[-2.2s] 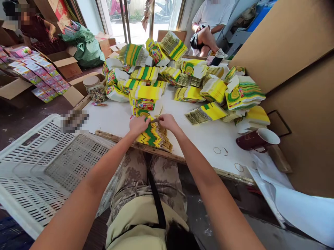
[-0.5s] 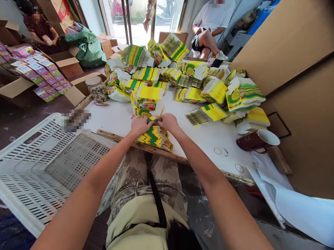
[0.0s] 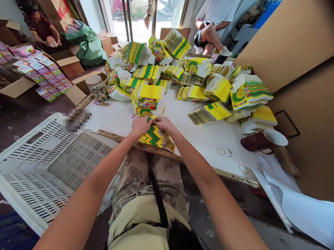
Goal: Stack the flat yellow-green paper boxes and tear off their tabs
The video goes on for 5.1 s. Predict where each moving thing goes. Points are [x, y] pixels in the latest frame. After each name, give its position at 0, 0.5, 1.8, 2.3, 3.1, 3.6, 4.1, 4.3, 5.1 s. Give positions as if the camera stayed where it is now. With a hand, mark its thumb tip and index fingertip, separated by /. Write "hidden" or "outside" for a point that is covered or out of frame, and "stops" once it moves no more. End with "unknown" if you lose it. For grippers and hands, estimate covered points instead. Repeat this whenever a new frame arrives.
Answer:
right hand: [152, 122]/[153, 124] [167, 129]/[161, 131] [161, 118]/[161, 118] [154, 119]/[153, 120] [169, 129]/[162, 132] [164, 119]/[161, 120] [161, 118]/[161, 117] [159, 117]/[160, 116] [155, 120]/[154, 121]

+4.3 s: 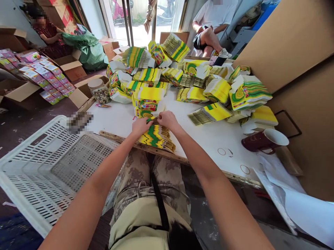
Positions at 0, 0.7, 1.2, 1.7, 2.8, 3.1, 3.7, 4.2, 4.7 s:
left hand: [152, 121]/[148, 121] [150, 121]/[148, 121] [150, 118]/[149, 122] [151, 119]/[149, 123] [150, 120]/[150, 122] [151, 119]/[149, 121] [134, 118]/[141, 115] [143, 138]/[142, 120] [146, 144]/[142, 121]
right hand: [159, 118]/[160, 118] [154, 121]/[154, 123] [168, 129]/[162, 131] [166, 119]/[164, 116] [154, 120]/[155, 121] [160, 119]/[157, 118] [165, 124]/[163, 121] [167, 143]/[166, 126] [162, 144]/[166, 129]

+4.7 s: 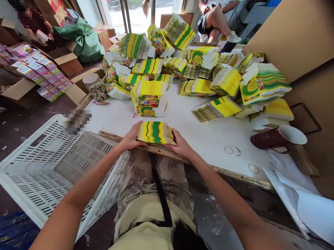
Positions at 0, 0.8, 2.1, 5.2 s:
stack of flat yellow-green paper boxes: [155, 133] [139, 125] [116, 122] [116, 122]
stack of flat yellow-green paper boxes: [149, 90] [149, 90] [145, 92] [157, 198]
left hand: [147, 145]/[142, 120] [130, 120]/[129, 118] [98, 123]/[102, 120] unknown
right hand: [164, 145]/[168, 128] [147, 125]/[151, 120] [146, 104]/[148, 80] [210, 192]/[194, 191]

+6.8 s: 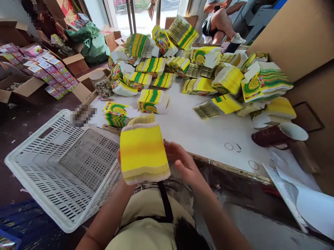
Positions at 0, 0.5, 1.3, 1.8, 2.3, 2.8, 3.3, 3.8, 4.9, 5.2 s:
stack of flat yellow-green paper boxes: [144, 151] [131, 147] [169, 151] [164, 194] [154, 158] [190, 120] [185, 125] [192, 143] [170, 122] [167, 121]
right hand: [176, 160]/[165, 142] [157, 169]/[156, 157] [211, 168]/[211, 174] [295, 133]/[295, 135] [219, 179]/[213, 175] [184, 182]/[183, 177] [203, 135]/[201, 133] [192, 135]/[178, 138] [173, 135]/[179, 114] [172, 136]/[178, 115]

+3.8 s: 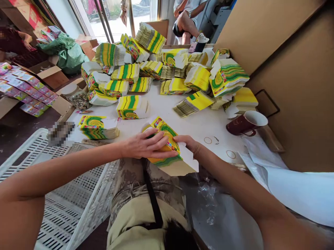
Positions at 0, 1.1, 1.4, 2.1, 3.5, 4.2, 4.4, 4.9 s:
stack of flat yellow-green paper boxes: [167, 147] [151, 127] [148, 127] [149, 125] [148, 126] [145, 132] stops
left hand: [161, 151]/[170, 141] [144, 141]/[145, 117] [141, 137]/[138, 116] [145, 137]/[139, 118] [145, 137]/[138, 118] [146, 143]/[138, 123] [148, 140]/[138, 121] [148, 136]/[137, 120]
right hand: [166, 139]/[157, 143] [155, 139]/[159, 118] [155, 140]/[157, 119] [158, 134]/[158, 121] [154, 132]/[154, 134] [155, 142]/[156, 139] [154, 138]/[157, 140] [158, 149]/[162, 152]

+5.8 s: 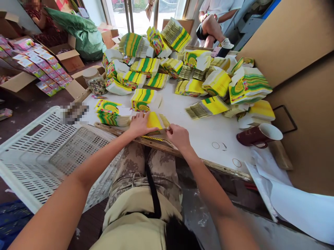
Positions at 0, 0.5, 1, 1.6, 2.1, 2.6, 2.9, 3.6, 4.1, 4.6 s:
right hand: [168, 130]/[168, 130] [159, 129]/[162, 128] [170, 134]/[168, 134] [170, 130]/[168, 130] [166, 128]/[168, 128] unknown

